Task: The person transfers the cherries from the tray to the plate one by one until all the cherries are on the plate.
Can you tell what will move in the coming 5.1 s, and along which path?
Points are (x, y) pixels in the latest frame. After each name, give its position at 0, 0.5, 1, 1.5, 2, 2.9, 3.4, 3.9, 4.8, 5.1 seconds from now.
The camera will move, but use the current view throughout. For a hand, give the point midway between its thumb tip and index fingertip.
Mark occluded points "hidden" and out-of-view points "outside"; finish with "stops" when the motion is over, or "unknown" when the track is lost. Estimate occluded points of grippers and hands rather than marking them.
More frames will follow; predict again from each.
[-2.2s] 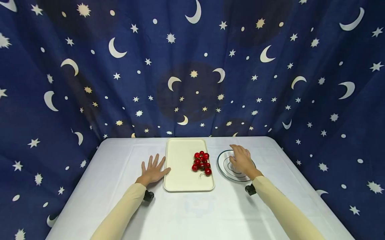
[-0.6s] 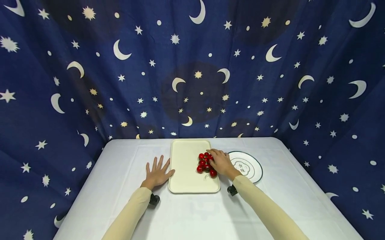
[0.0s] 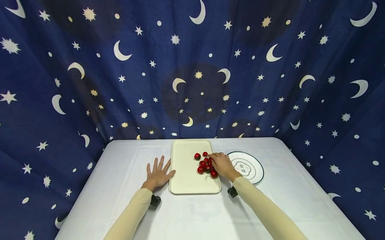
red cherry: (211, 159) (212, 157) (225, 153) (235, 157) (233, 160) (236, 162) stops
right hand: (216, 158) (217, 157) (230, 153) (241, 158) (240, 160) (215, 151) (203, 151) (194, 155) (197, 158) (198, 157)

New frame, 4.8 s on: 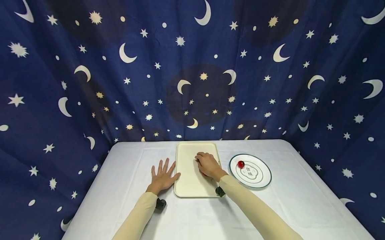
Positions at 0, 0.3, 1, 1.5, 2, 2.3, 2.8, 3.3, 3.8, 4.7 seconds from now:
dark red cherry: (197, 159) (199, 159) (223, 152) (234, 157) (237, 162) (237, 162) (239, 162) stops
right hand: (202, 161) (204, 160) (228, 154) (238, 158) (243, 162) (241, 160) (230, 155) (218, 157) (219, 160) (223, 159)

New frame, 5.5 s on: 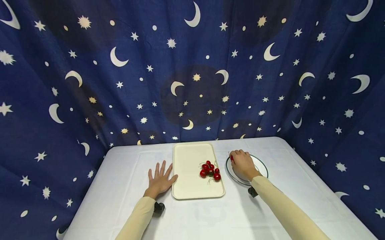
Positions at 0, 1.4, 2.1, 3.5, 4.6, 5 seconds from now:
red cherry: (217, 171) (217, 171) (216, 166) (232, 161) hidden hidden
right hand: (238, 159) (222, 164) (219, 168) (237, 161) (233, 163) (225, 169)

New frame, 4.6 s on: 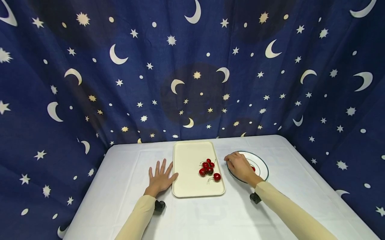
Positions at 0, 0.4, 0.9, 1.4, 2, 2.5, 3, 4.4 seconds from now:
large red cherry: (217, 177) (217, 177) (217, 176) (218, 175) (222, 167) (230, 162) (233, 164) (240, 168)
right hand: (233, 162) (226, 168) (220, 173) (219, 174) (224, 167) (234, 163) (237, 164) (218, 166)

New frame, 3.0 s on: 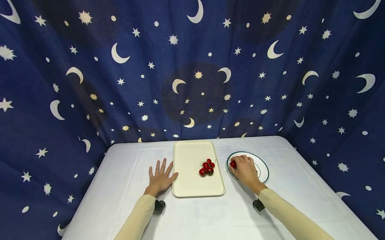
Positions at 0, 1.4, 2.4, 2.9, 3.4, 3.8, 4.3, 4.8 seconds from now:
large red cherry: (233, 164) (241, 169) stops
small red cherry: (212, 165) (212, 165) (216, 166) (217, 164) (228, 162) (231, 162) stops
right hand: (237, 164) (218, 166) (221, 168) (223, 165) (233, 162) (237, 163) (237, 163) (226, 163)

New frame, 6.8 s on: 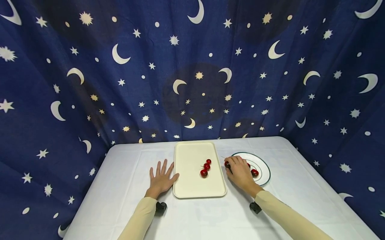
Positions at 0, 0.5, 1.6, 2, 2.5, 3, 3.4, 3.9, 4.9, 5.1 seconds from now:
small red cherry: (209, 161) (209, 161) (209, 161) (209, 161) (211, 163) (217, 160) (224, 160) (233, 161) hidden hidden
right hand: (233, 165) (237, 165) (221, 161) (214, 162) (217, 164) (223, 160) (230, 161) (239, 162) (235, 160) (228, 159)

